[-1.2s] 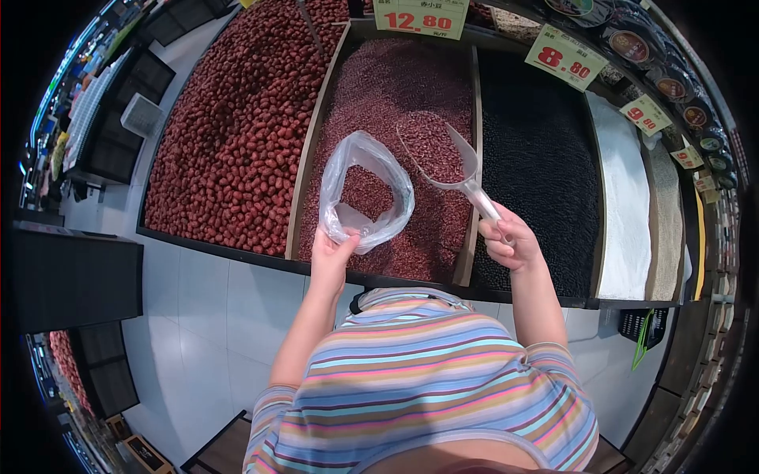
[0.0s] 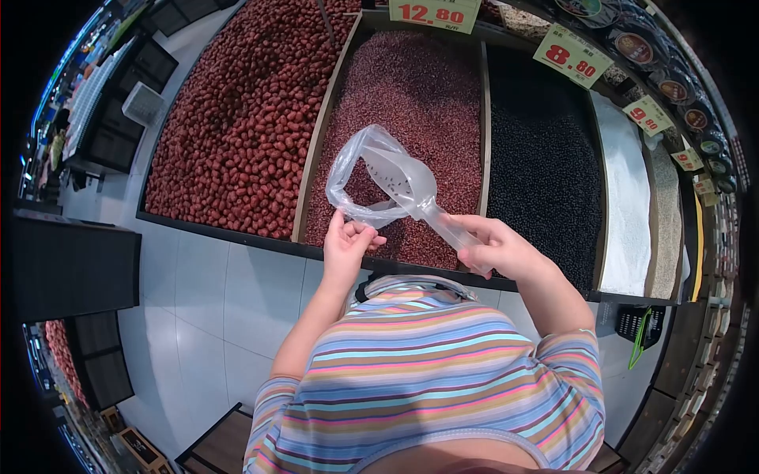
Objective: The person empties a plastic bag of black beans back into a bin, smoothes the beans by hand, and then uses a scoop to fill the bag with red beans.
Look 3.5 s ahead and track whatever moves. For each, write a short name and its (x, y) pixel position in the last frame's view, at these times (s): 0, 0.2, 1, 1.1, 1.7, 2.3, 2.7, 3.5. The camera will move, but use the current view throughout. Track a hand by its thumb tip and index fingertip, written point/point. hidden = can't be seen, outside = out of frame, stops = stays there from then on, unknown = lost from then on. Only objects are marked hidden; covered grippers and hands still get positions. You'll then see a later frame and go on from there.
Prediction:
clear plastic scoop: (410, 190) (421, 188) (435, 197) (439, 194) (456, 193) (463, 151) (440, 160) (457, 176)
clear plastic bag of red beans: (362, 180) (362, 179) (368, 174) (368, 174) (368, 174) (368, 174) (394, 181) (405, 173)
left hand: (371, 229)/(355, 205) (360, 221)/(352, 206) (419, 244)/(421, 203) (393, 222)/(388, 181) (398, 226)/(399, 177) (361, 227)/(363, 216) (360, 208)/(359, 194) (340, 122)/(347, 130)
right hand: (460, 256)/(442, 217) (476, 260)/(454, 222) (506, 262)/(469, 232) (504, 260)/(471, 229) (530, 256)/(492, 228) (475, 224)/(478, 198) (450, 223)/(453, 200) (478, 263)/(491, 238)

